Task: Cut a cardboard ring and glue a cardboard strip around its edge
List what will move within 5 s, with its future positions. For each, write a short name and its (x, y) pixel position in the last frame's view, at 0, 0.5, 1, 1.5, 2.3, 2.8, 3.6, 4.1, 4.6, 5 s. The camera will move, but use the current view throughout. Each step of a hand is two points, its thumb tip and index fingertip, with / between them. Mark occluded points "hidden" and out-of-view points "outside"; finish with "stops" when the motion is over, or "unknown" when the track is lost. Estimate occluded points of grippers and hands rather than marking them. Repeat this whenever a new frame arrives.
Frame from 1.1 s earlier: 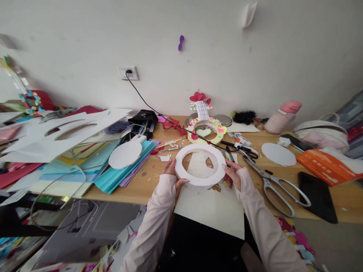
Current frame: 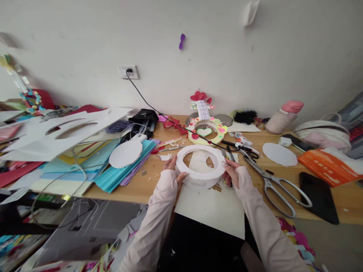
right hand: (220, 161)/(219, 157) (221, 160)/(221, 156) (218, 164)/(222, 154) (218, 168)/(221, 156) stops

